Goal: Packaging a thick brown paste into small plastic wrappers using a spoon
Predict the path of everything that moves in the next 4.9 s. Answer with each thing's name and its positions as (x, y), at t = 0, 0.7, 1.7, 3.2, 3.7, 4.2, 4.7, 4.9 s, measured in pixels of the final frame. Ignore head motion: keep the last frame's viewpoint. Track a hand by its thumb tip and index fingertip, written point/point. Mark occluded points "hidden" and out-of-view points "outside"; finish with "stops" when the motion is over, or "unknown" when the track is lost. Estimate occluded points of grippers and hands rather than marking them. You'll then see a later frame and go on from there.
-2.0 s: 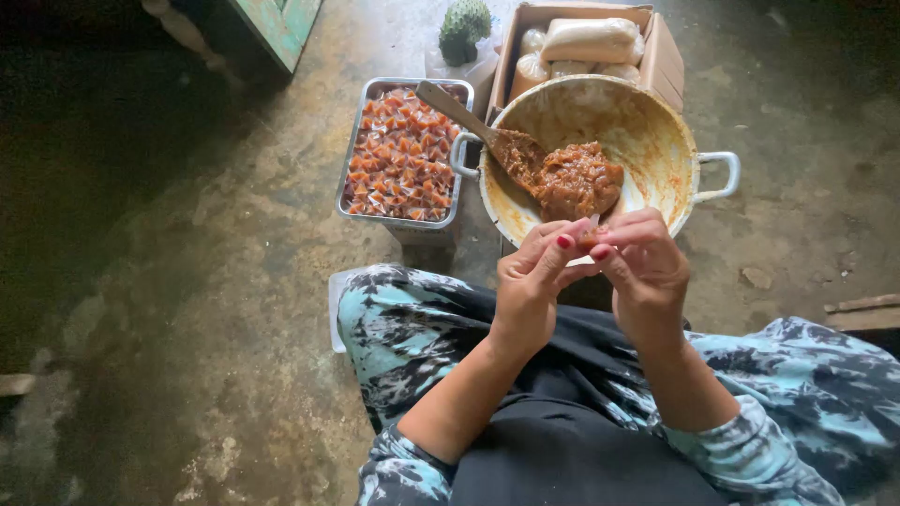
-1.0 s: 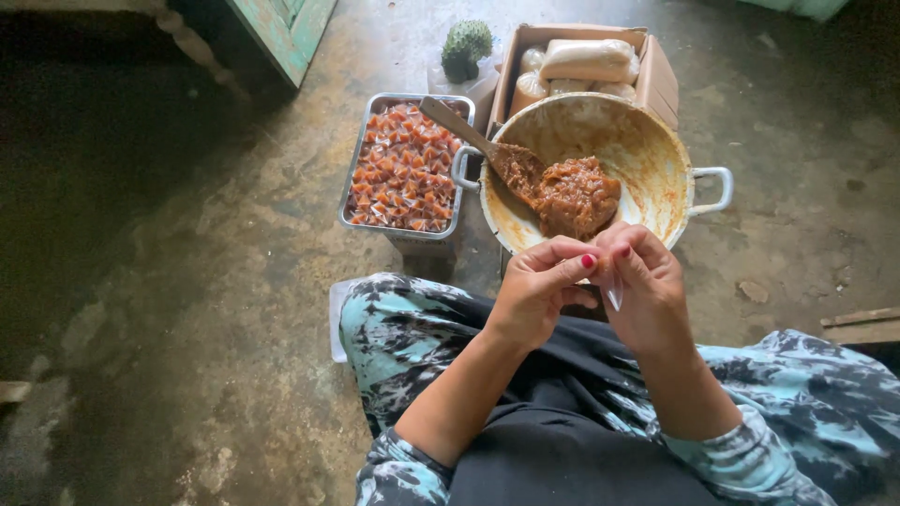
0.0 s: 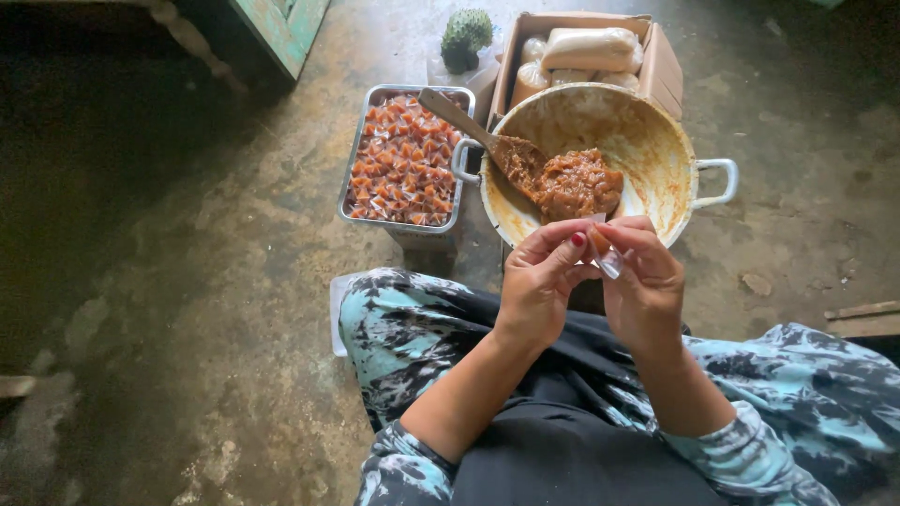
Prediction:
small clear plastic wrapper with brown paste: (602, 247) (609, 256) (601, 249) (600, 243) (587, 239) (474, 224) hidden hidden
metal spoon: hidden hidden hidden hidden hidden (604, 255) (604, 236) (594, 228)
left hand: (581, 235)/(587, 223) (598, 257)/(597, 241) (568, 246)/(587, 237) (595, 252)/(594, 240) (583, 244)/(582, 237) (463, 227)/(461, 220) (479, 209)/(467, 195) (551, 293)/(547, 291)
right hand: (607, 254)/(609, 225) (623, 259)/(620, 248) (633, 243)/(617, 244) (613, 248)/(608, 247) (599, 242)/(597, 242) (619, 282)/(621, 269) (618, 241)/(617, 246) (610, 240)/(600, 236)

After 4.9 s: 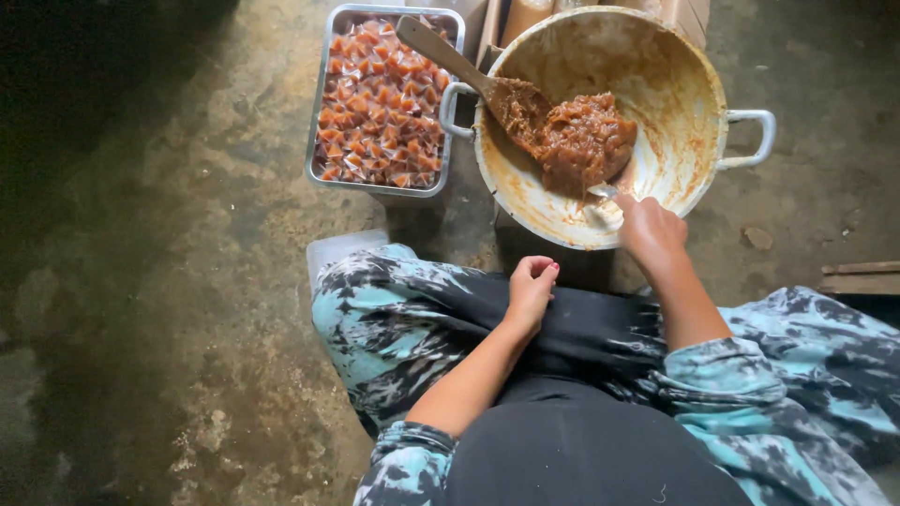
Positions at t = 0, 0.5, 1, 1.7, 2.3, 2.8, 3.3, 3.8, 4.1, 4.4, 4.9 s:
metal spoon: (609, 194) (601, 209) (604, 212) (607, 217) (614, 214) (618, 207) (620, 210) (637, 206) (619, 207) (625, 205) (611, 208)
left hand: (558, 266)/(552, 263) (558, 250)/(556, 260) stops
right hand: (627, 209)/(613, 202) (608, 217)/(605, 227) (611, 213)/(612, 229) (632, 226)/(612, 221) (645, 222)/(624, 225) (648, 216)/(627, 218) (645, 214)/(625, 218) (661, 212)/(657, 220) (640, 213)/(627, 219) (654, 217)/(645, 220) (651, 223)/(624, 216)

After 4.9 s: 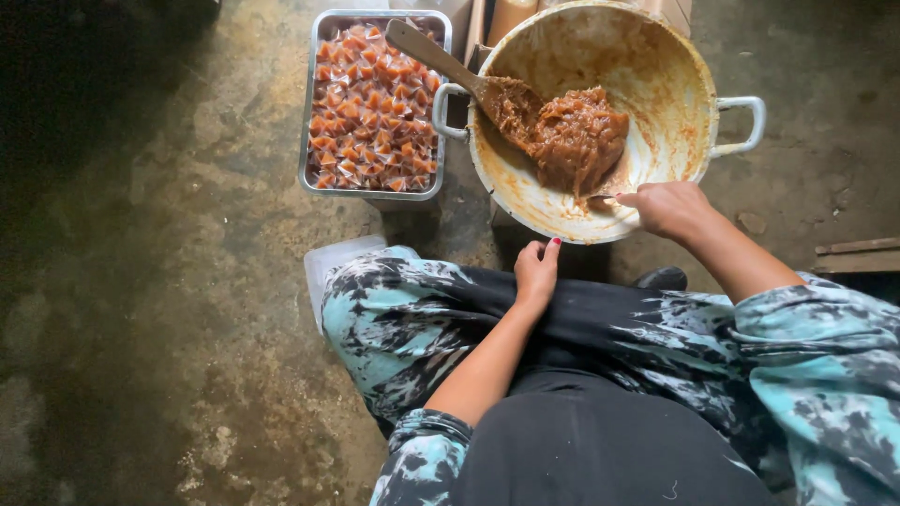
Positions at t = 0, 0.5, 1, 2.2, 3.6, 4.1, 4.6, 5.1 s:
metal spoon: (605, 197) (626, 200) (615, 196) (638, 167) (632, 164) (650, 159) (672, 173) (562, 238)
small clear plastic wrapper with brown paste: hidden hidden hidden hidden hidden (562, 351) (566, 259) (567, 311)
left hand: (556, 240)/(552, 254) (558, 239)/(552, 252) (558, 240)/(551, 252) (557, 357)/(558, 348) (554, 358)/(559, 349) (545, 343)/(554, 337) (548, 252)/(573, 247) (547, 319)/(557, 291)
right hand: (645, 210)/(618, 205) (663, 206)/(639, 207) (646, 209)/(629, 210) (677, 196)/(648, 177) (660, 188)/(647, 172) (683, 190)/(659, 168) (697, 215)/(679, 190) (575, 297)/(563, 278)

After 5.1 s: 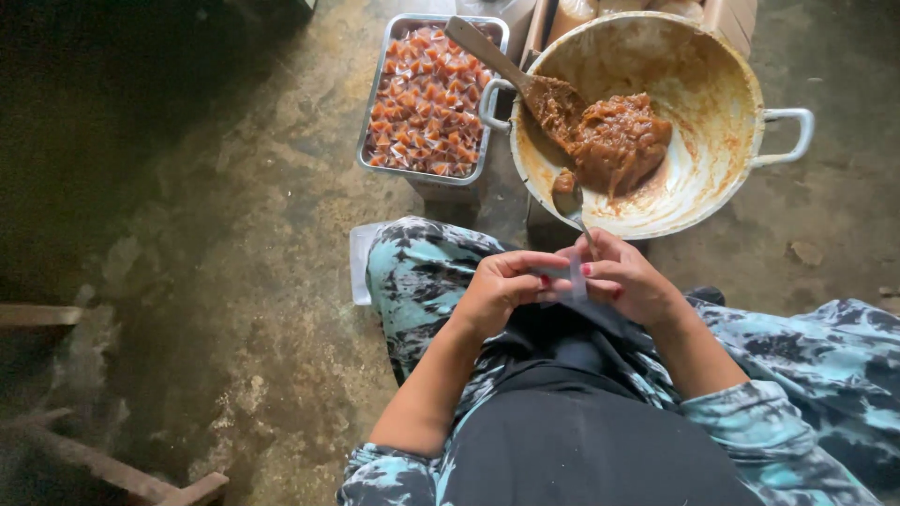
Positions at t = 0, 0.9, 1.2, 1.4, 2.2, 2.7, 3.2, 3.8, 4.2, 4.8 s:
metal spoon: (575, 212) (640, 173) (670, 164) (644, 193) (629, 207) (636, 220) (637, 214) (635, 204) (663, 198) hidden
small clear plastic wrapper with brown paste: (571, 280) (597, 252) (585, 238) (577, 209) (597, 189) (604, 195) (586, 193) (574, 195) (554, 193) (585, 197)
left hand: (551, 283)/(564, 259) (581, 257)/(587, 249) (577, 235)/(589, 209) (570, 219)/(582, 190) (594, 209)/(588, 169) (602, 217)/(597, 174) (583, 214)/(577, 176) (565, 215)/(556, 180) (547, 214)/(536, 178) (564, 202)/(567, 190)
right hand: (580, 267)/(573, 251) (603, 229)/(621, 224) (633, 219)/(646, 213) (657, 220)/(624, 236) (637, 224)/(619, 236) (638, 231)/(624, 245) (652, 226)/(646, 236) (658, 224)/(656, 228) (682, 229)/(680, 217) (596, 217)/(597, 200)

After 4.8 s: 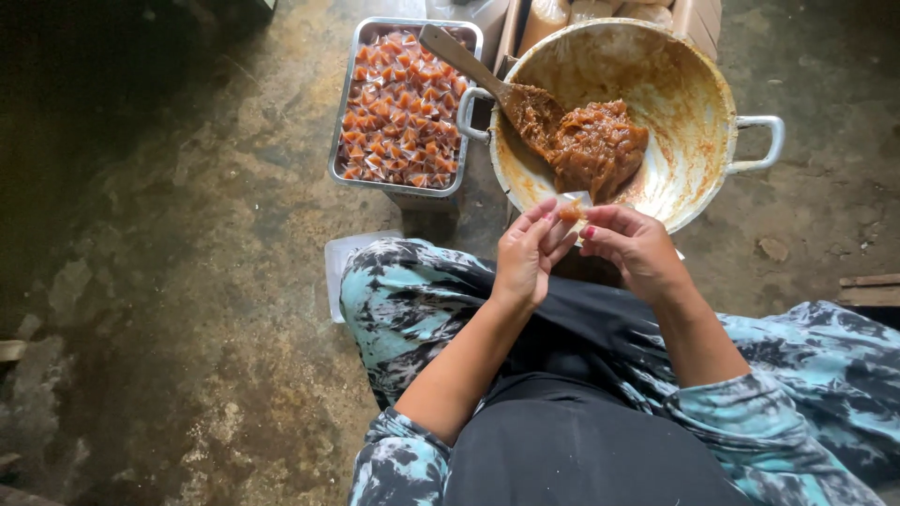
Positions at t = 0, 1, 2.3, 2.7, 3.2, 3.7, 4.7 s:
small clear plastic wrapper with brown paste: (571, 209) (596, 223) (645, 257) (652, 266) (620, 251) (636, 257) (637, 226)
left hand: (550, 216)/(552, 203) (602, 238)/(600, 206) (627, 260)/(631, 231) (641, 272)/(640, 239) (606, 230)/(619, 208) (619, 237)/(622, 233) (622, 220)/(624, 204)
right hand: (584, 231)/(583, 212) (634, 238)/(628, 193) (657, 255)/(618, 195) (668, 261)/(613, 192) (640, 248)/(644, 237) (658, 227)/(645, 242) (649, 234)/(647, 210)

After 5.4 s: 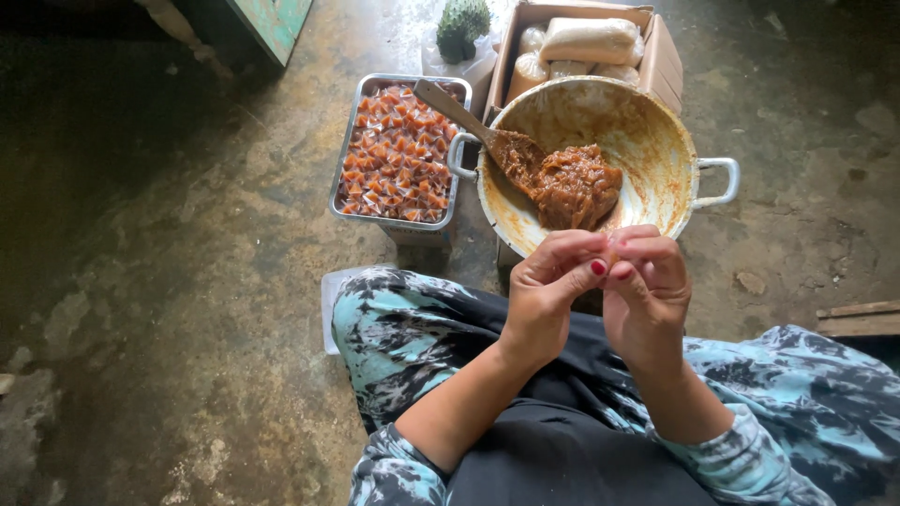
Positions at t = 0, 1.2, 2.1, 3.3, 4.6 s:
left hand: (600, 260)/(597, 239) (603, 259)/(595, 253) (601, 262)/(607, 249) (602, 266)/(598, 255) (544, 290)/(539, 284)
right hand: (625, 265)/(625, 251) (632, 256)/(631, 259) (666, 266)/(627, 251) (616, 261)/(611, 258) (618, 243)/(612, 244)

